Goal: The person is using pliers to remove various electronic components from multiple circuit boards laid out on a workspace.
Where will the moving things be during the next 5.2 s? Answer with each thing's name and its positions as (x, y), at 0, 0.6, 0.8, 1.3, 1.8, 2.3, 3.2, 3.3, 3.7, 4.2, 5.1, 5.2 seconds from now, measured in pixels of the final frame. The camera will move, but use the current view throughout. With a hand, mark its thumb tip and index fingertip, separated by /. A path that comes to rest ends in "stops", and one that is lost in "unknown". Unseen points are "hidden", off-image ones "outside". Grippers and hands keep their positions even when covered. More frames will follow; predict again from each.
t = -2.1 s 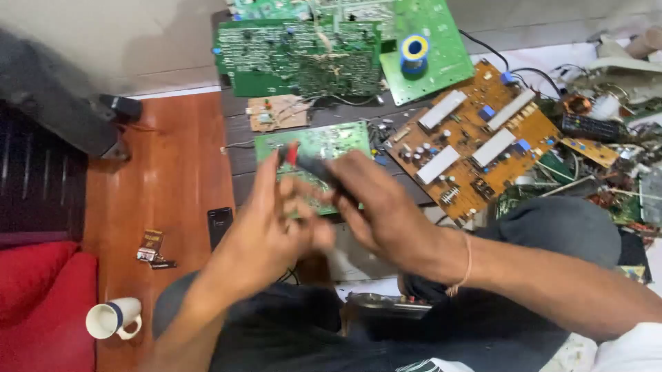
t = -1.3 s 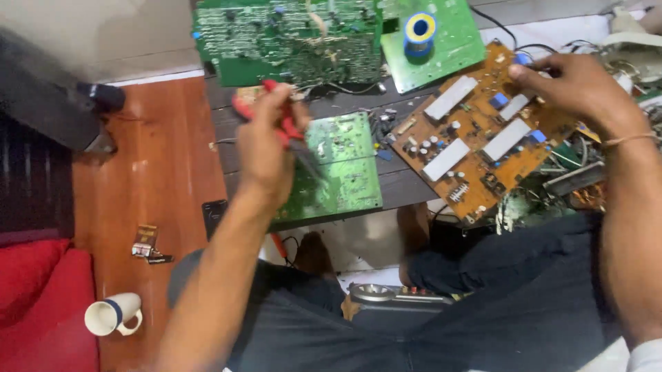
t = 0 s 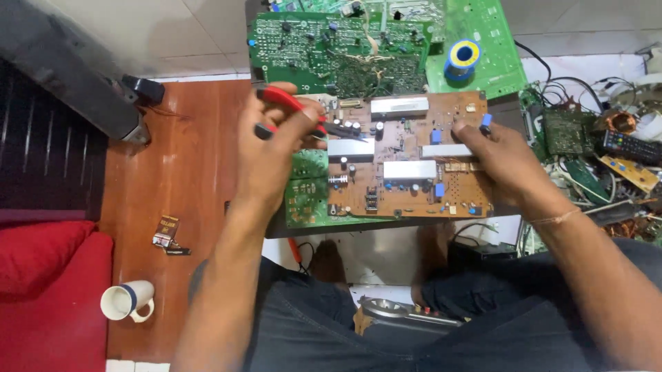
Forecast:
red and black needle-nose pliers: (322, 127) (332, 154) (333, 167) (350, 183) (332, 167) (344, 181) (341, 162) (340, 159) (350, 163) (346, 164) (302, 160) (266, 141)
large brown circuit board with silver heatsinks: (409, 155) (405, 155) (402, 151) (397, 149) (401, 146) (404, 146) (407, 151) (407, 152) (410, 145) (412, 138) (435, 127) (434, 127)
left hand: (307, 115)/(295, 89) (338, 156)/(320, 126) (334, 170)/(317, 137) (352, 201)/(326, 161) (332, 191)/(293, 157) (326, 205)/(321, 165) (336, 184)/(314, 171) (336, 179)/(318, 169) (351, 185)/(338, 173) (344, 183)/(367, 168) (295, 195)/(331, 176) (264, 174)/(309, 161)
right hand: (461, 130)/(459, 147) (453, 134)/(484, 121) (451, 134)/(484, 112) (443, 144)/(468, 104) (413, 156)/(416, 135) (408, 160)/(410, 145) (450, 121)/(489, 101) (451, 118)/(484, 102) (452, 113)/(480, 94) (469, 106)/(497, 72) (515, 98)/(551, 55) (516, 96)/(552, 55)

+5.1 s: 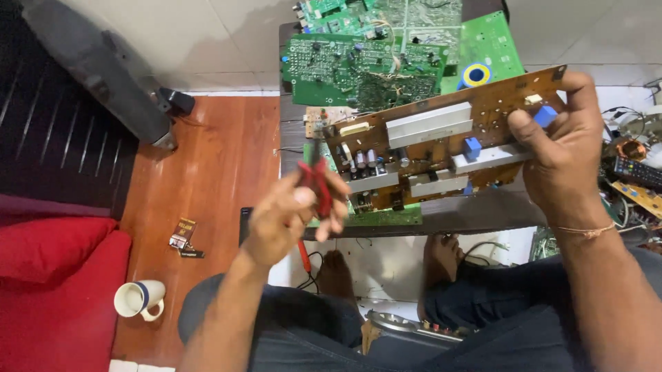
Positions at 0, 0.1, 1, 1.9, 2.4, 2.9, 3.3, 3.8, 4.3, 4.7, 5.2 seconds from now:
red and black needle-nose pliers: (314, 168) (283, 150) (384, 215) (383, 212) (373, 203) (376, 206) (364, 195) (299, 167) (330, 177) (335, 190) (331, 196)
large brown circuit board with silver heatsinks: (440, 145) (439, 144) (437, 150) (434, 152) (436, 151) (438, 152) (445, 152) (441, 145) (444, 157) (449, 161) (450, 162)
left hand: (307, 200)/(340, 185) (279, 180)/(321, 170) (366, 248)/(401, 232) (372, 243)/(398, 237) (365, 234)/(389, 229) (364, 237)/(390, 238) (353, 227)/(378, 224) (292, 191)/(293, 176) (328, 205)/(347, 197) (332, 212)/(353, 221) (328, 208)/(346, 230)
right hand: (515, 119)/(547, 82) (516, 118)/(549, 82) (510, 120)/(537, 87) (507, 118)/(529, 90) (503, 122)/(532, 88) (505, 118)/(532, 88) (515, 117)/(538, 88) (510, 107)/(520, 83) (500, 110)/(498, 90) stops

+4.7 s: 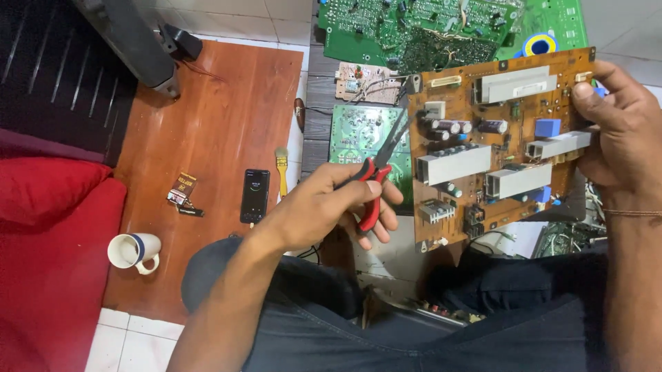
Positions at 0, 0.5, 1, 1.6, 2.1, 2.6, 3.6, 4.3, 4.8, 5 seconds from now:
red and black needle-nose pliers: (379, 163) (374, 169) (369, 171) (364, 179) (363, 184) (364, 178) (374, 178) (375, 175) (375, 183) (376, 185)
large brown circuit board with silver heatsinks: (499, 147) (498, 147) (491, 146) (486, 143) (494, 143) (490, 146) (489, 146) (465, 143) (460, 152) (460, 154)
left hand: (374, 188)/(394, 201) (371, 183)/(385, 211) (367, 184)/(379, 213) (359, 195)/(365, 223) (360, 198)/(366, 221) (362, 190)/(365, 205) (378, 188)/(369, 212) (381, 187)/(371, 210) (384, 196)/(369, 224) (384, 197)/(369, 225)
right hand: (580, 91)/(577, 67) (578, 93)/(574, 70) (575, 94)/(577, 69) (576, 99)/(577, 71) (587, 100)/(593, 67) (580, 109)/(592, 72) (564, 108)/(572, 73) (535, 96)/(555, 66) (527, 100)/(546, 71) (524, 103)/(541, 75)

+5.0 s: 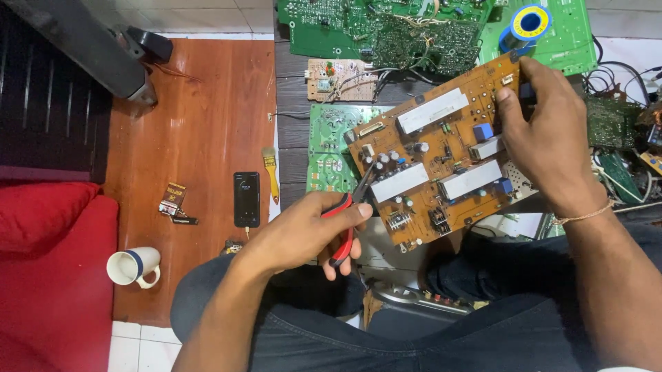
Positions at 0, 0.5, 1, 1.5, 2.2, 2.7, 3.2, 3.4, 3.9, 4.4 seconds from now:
red and black needle-nose pliers: (356, 196) (357, 196) (368, 197) (363, 195) (355, 195) (356, 194) (357, 190) (349, 181) (348, 182) (359, 205)
large brown circuit board with silver heatsinks: (445, 151) (445, 158) (452, 164) (449, 167) (448, 167) (449, 166) (462, 161) (464, 158) (450, 155) (440, 153)
left hand: (364, 209)/(353, 238) (366, 210)/(352, 236) (373, 209)/(361, 235) (359, 208)/(355, 228) (350, 210)/(341, 230) (354, 208)/(343, 230) (354, 204)/(347, 224) (347, 197)/(348, 213) (343, 200)/(341, 216) (355, 219)/(362, 232)
right hand: (507, 92)/(523, 61) (521, 107)/(531, 76) (531, 119)/(538, 89) (518, 131)/(519, 108) (481, 186)/(471, 153) (476, 203)/(457, 176) (483, 204)/(469, 170) (484, 188)/(476, 164) (446, 179)/(449, 155) (436, 187)/(444, 163)

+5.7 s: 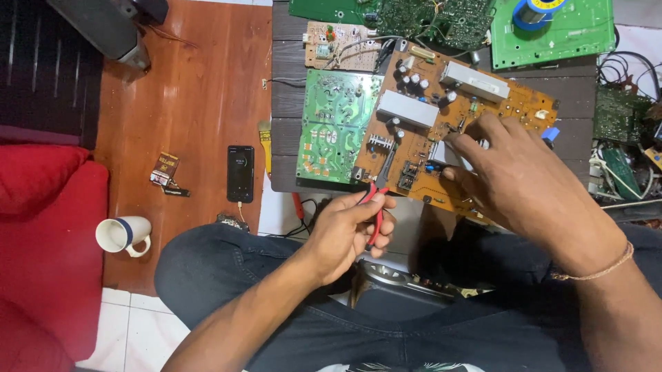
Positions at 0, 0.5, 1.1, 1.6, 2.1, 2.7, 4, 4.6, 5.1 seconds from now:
red and black needle-nose pliers: (379, 183) (380, 186) (383, 180) (386, 178) (391, 177) (387, 185) (371, 182) stops
left hand: (377, 199)/(393, 206) (372, 203)/(387, 210) (380, 183)/(384, 210) (385, 179)/(394, 204) (401, 183)/(407, 195) (408, 223)/(409, 215) (381, 202)/(377, 219) (352, 200)/(351, 193) (381, 206)/(376, 212)
right hand: (455, 172)/(455, 143) (437, 172)/(448, 146) (442, 176)/(441, 151) (440, 176)/(440, 151) (442, 175)/(439, 144) (439, 174)/(436, 141) (436, 174)/(434, 142) (435, 170)/(435, 140) (435, 168)/(434, 137)

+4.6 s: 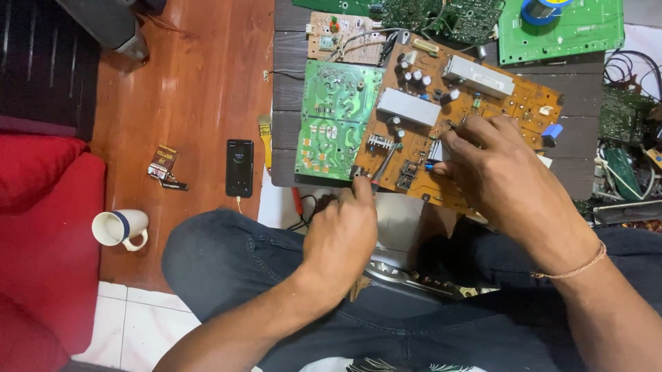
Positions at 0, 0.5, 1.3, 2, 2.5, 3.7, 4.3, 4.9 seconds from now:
red and black needle-nose pliers: (375, 180) (374, 182) (371, 178) (373, 177) (375, 173) (378, 179) (380, 177) (354, 181)
left hand: (355, 200)/(354, 193) (385, 207)/(379, 212) (355, 198)/(355, 188) (369, 198)/(373, 196) (373, 187)/(385, 194) (374, 205)/(388, 202) (381, 199)/(389, 202) (349, 200)/(344, 206)
right hand: (441, 171)/(441, 141) (441, 169)/(441, 138) (436, 170)/(441, 154) (443, 163)/(446, 149) (438, 166)/(444, 153) (421, 156)/(405, 135) (415, 160)/(406, 140) (411, 144)/(409, 134)

